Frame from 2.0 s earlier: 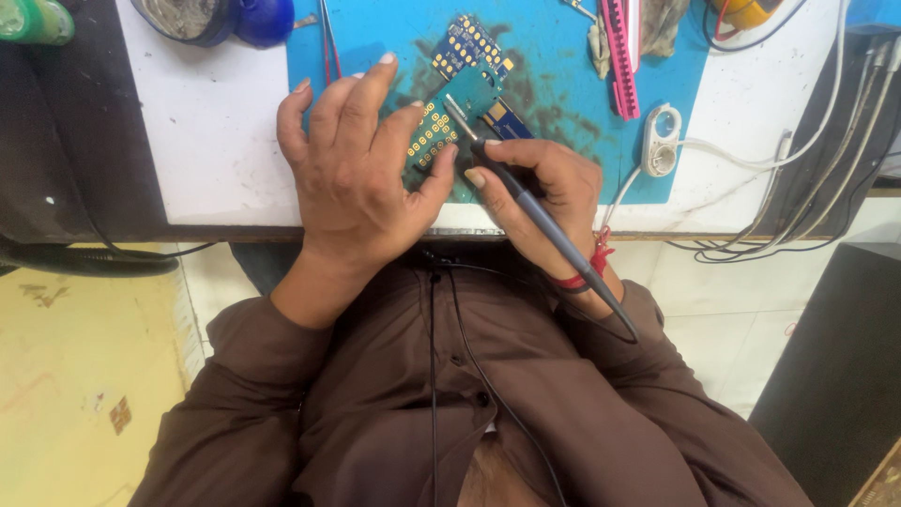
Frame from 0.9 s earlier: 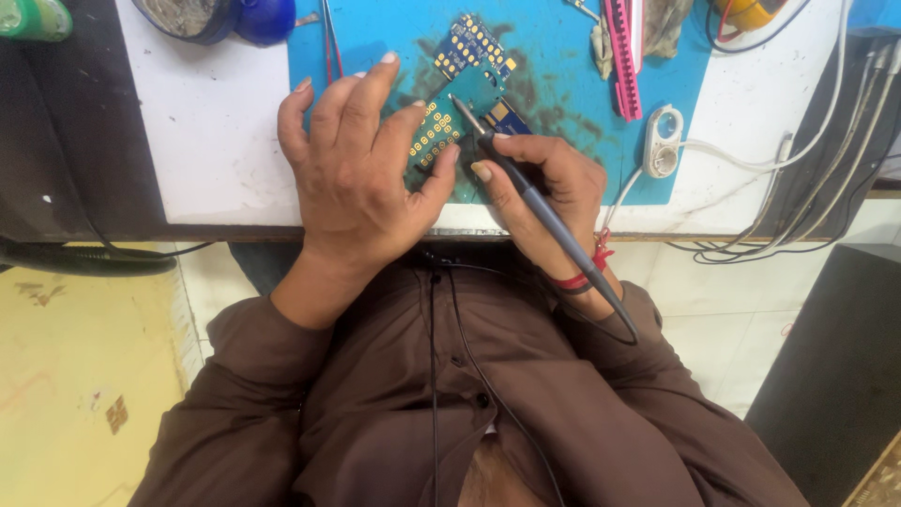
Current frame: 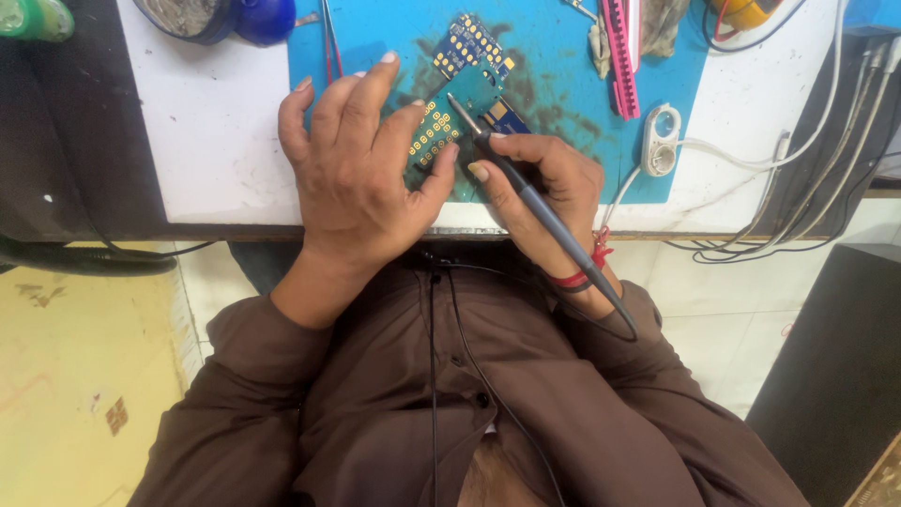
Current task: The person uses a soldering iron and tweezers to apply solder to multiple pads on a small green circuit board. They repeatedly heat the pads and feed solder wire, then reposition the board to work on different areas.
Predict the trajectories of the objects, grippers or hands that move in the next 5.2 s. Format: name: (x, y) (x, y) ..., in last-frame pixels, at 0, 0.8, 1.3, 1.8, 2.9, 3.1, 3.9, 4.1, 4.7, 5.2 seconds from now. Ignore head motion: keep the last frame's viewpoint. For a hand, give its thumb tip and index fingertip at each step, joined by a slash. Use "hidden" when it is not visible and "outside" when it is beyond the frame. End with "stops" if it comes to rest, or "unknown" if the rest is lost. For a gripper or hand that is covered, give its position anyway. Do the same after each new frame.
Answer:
grey soldering iron: (534, 201) (558, 197) (601, 188) (606, 205) (551, 203) (552, 195) (516, 190) (504, 203) (527, 222) (580, 210)
green circuit board: (443, 118) (444, 122) (447, 128) (451, 120) (454, 104) (447, 99) (443, 95) (452, 92) (478, 92) (479, 91)
blue circuit board: (476, 59) (476, 59) (476, 59) (480, 73) (475, 160) (472, 161) (463, 159) (454, 158) (454, 156) (457, 165)
left hand: (441, 153)/(410, 116) (436, 154)/(406, 118) (444, 157)/(411, 114) (427, 148)/(427, 95) (445, 135)/(428, 65) (473, 179)/(422, 106) (460, 177)/(428, 123) (456, 174)/(435, 126) (438, 161)/(432, 93) (465, 146)/(446, 93)
right hand: (476, 169)/(499, 143) (516, 158)/(532, 137) (564, 131)/(569, 124) (556, 140)/(565, 122) (515, 177)/(534, 137) (515, 162)/(531, 123) (487, 160)/(488, 128) (480, 172)/(472, 143) (484, 177)/(495, 142) (546, 171)/(561, 148)

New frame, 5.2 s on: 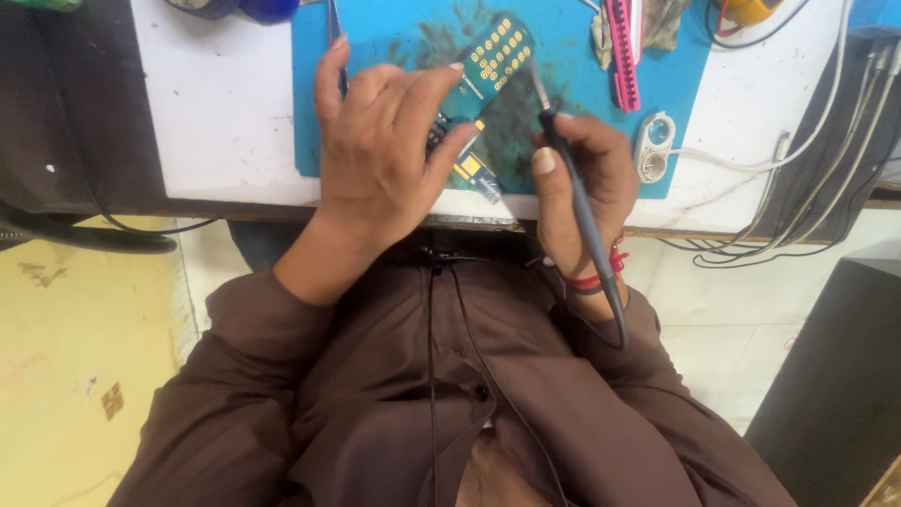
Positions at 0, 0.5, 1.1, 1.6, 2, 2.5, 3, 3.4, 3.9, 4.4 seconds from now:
grey soldering iron: (579, 197) (563, 215) (529, 163) (526, 157) (540, 158) (551, 160) (547, 162) (541, 161) (460, 159) (280, 44)
green circuit board: (481, 73) (490, 94) (489, 94) (491, 77) (495, 76) (492, 72) (492, 77) (487, 74) (515, 65) (515, 65)
blue circuit board: (459, 148) (449, 156) (453, 152) (446, 139) (451, 116) stops
red-handled tweezers: (335, 28) (335, 28) (335, 28) (335, 28) (335, 28) (338, 56) (270, 50) (212, 45) (145, 39) (198, 115)
round flux tin: (201, 3) (201, 3) (201, 3) (201, 3) (201, 3) (201, 3) (201, 3) (201, 3) (201, 3) (269, 15)
left hand: (467, 130)/(450, 75) (466, 142)/(438, 79) (489, 211)/(435, 88) (478, 197)/(435, 58) (385, 86)/(333, 50) (308, 71)/(309, 59) (128, 53)/(149, 41) (129, 84)/(165, 65) (107, 101)/(123, 71) (202, 116)/(200, 100)
right hand: (546, 157)/(562, 135) (526, 171)/(544, 152) (487, 135)/(510, 82) (487, 126)/(507, 75) (497, 125)/(522, 81) (511, 119)/(533, 80) (505, 126)/(525, 86) (501, 129)/(520, 90) (396, 131)/(414, 64) (294, 71)/(298, 7)

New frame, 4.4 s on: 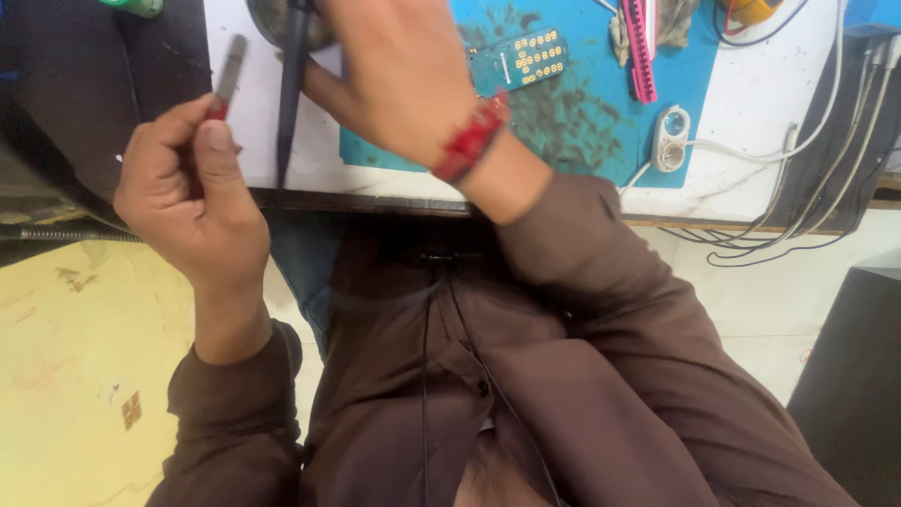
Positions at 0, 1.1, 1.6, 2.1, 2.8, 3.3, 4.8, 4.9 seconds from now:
grey soldering iron: (294, 49) (592, 87) (569, 77) (477, 53) (512, 176) (510, 176) (555, 183) (555, 183)
red-handled tweezers: (220, 104) (486, 122) (510, 122) (368, 105) (438, 176) (453, 165) (434, 82) (436, 83)
round flux tin: (286, 20) (526, 108) (519, 100) hidden hidden hidden hidden hidden
left hand: (220, 116)/(219, 102) (470, 142)/(458, 129) (492, 146)/(481, 129) (361, 109)/(355, 95) (453, 167)/(432, 126) (470, 175)/(457, 144) (450, 79)/(451, 63) (451, 81)/(454, 63)
right hand: (308, 76)/(312, 14) (485, 143)/(556, 98) (482, 135)/(538, 87) (518, 26)/outside (484, 158)/(490, 154) (478, 155)/(491, 151) (515, 145)/(534, 131) (517, 144)/(534, 131)

